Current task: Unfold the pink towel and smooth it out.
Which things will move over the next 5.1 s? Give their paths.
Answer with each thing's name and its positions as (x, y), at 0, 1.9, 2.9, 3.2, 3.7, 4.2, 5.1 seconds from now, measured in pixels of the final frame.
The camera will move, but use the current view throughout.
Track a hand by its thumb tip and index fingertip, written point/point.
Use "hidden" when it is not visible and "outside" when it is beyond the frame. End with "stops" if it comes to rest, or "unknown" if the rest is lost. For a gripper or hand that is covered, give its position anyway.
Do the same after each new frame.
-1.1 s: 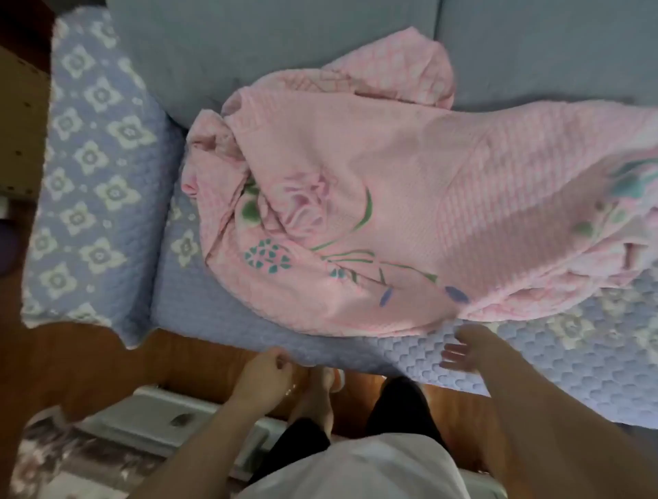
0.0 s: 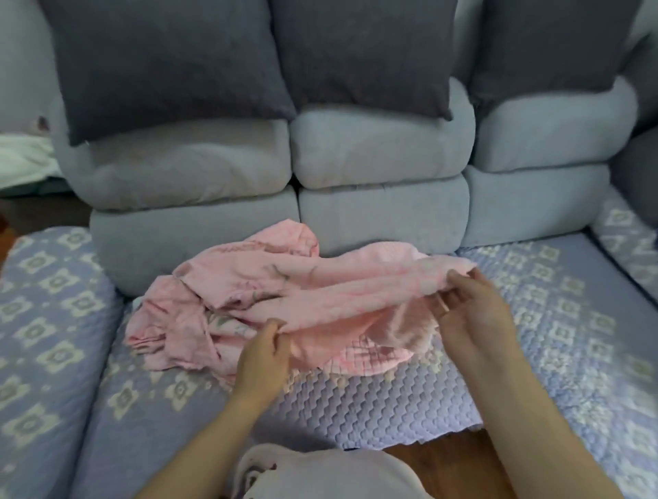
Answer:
pink floral towel: (298, 298) outside (341, 309) (367, 357) (310, 221) (303, 294) (418, 282)

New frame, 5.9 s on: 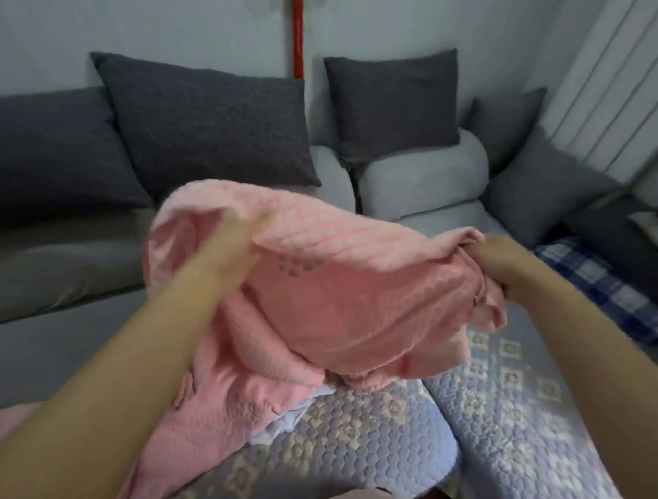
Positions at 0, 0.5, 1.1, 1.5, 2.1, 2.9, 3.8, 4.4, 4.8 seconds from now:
pink floral towel: (288, 329) (337, 350) (320, 309) (384, 295) (282, 309) (319, 293) (469, 347) (494, 339) (446, 352)
left hand: (291, 212)/(283, 213) (386, 240)/(389, 229) (237, 19)/(239, 40) (360, 150)/(376, 148) (264, 73)/(268, 84) (270, 137)/(263, 141) (466, 248)/(458, 243) (512, 292)/(514, 284) (462, 447)/(469, 432)
right hand: (457, 245)/(453, 256) (373, 237)/(358, 242) (417, 296)/(414, 301) (412, 151)/(410, 150) (407, 319)/(405, 321) (482, 213)/(471, 220) (606, 414)/(612, 422) (606, 384)/(625, 391) (548, 414)/(544, 418)

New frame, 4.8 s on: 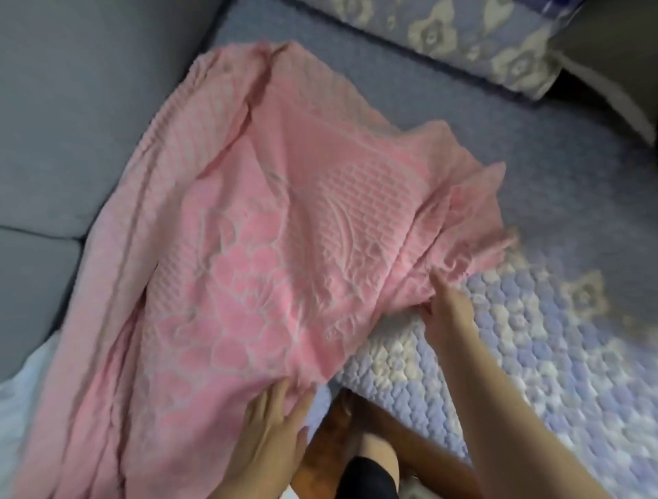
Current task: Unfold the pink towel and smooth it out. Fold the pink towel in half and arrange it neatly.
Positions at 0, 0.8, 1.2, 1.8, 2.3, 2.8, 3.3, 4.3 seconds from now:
pink floral towel: (242, 278) (253, 326) (208, 365) outside outside outside outside hidden
left hand: (304, 454)/(314, 403) (247, 416)/(219, 400) outside/(134, 498) outside outside outside outside unknown
right hand: (426, 272)/(422, 283) (416, 322)/(412, 323) (304, 415)/(300, 434) outside outside outside outside outside

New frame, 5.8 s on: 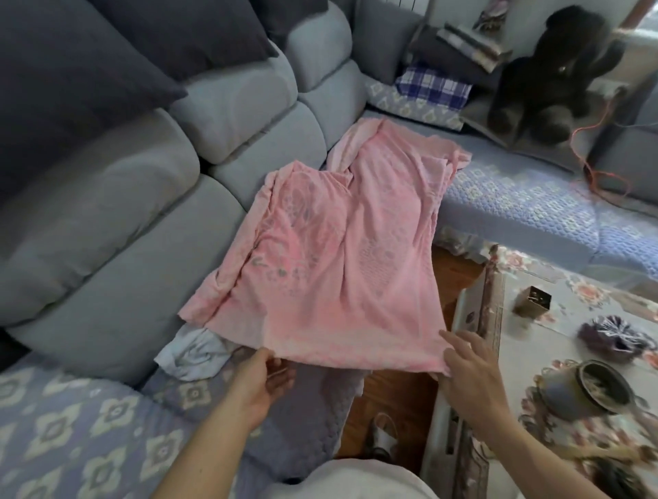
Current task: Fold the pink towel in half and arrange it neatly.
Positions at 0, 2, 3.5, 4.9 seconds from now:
pink floral towel: (339, 257) (308, 306) (401, 185) (386, 186)
left hand: (278, 357)/(282, 362) (265, 436)/(262, 417) (438, 213)/(434, 223) unknown
right hand: (438, 381)/(442, 374) (364, 459)/(358, 447) (436, 209)/(440, 209) (450, 174)/(450, 176)

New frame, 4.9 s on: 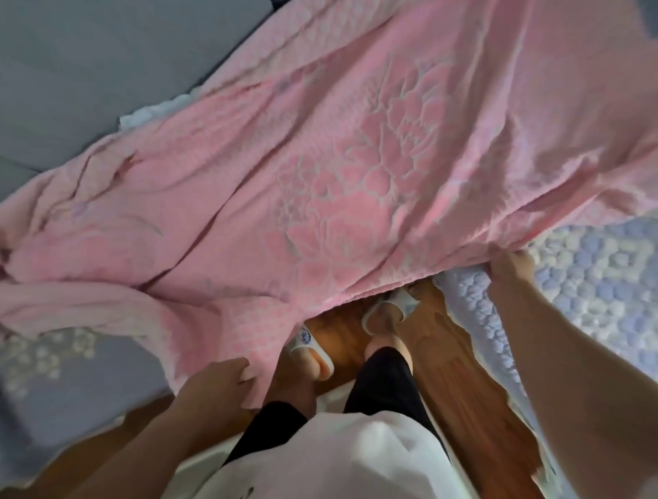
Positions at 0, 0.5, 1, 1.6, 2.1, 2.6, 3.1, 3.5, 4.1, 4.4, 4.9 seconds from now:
pink floral towel: (308, 196) (258, 228) (156, 292) (38, 331) outside outside (60, 430) outside outside outside outside

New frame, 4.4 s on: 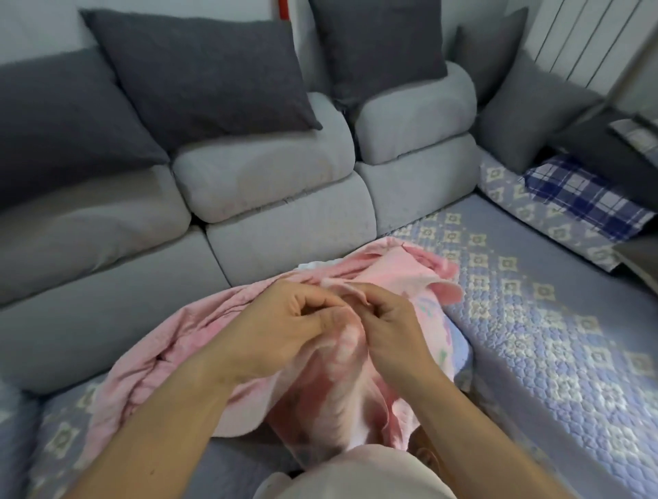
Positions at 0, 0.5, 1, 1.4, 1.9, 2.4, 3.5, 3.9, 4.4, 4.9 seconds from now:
pink floral towel: (319, 370) (296, 376) (291, 373) (283, 375) (285, 383) (264, 342) (235, 325) (256, 327) (258, 324) (299, 169)
left hand: (353, 316)/(360, 325) (320, 324)/(325, 315) (307, 323)/(304, 320) (308, 320)/(309, 302) (288, 281)/(292, 293) (294, 81)/(298, 99) (238, 26)/(252, 51) (245, 38)/(254, 63) (184, 21)/(201, 42) outside
right hand: (341, 299)/(325, 293) (317, 322)/(295, 317) (313, 333)/(282, 329) (310, 334)/(282, 326) (322, 311)/(310, 297) (359, 288)/(330, 271) (335, 294)/(329, 279) (371, 280)/(362, 288) (409, 259)/(404, 249) outside

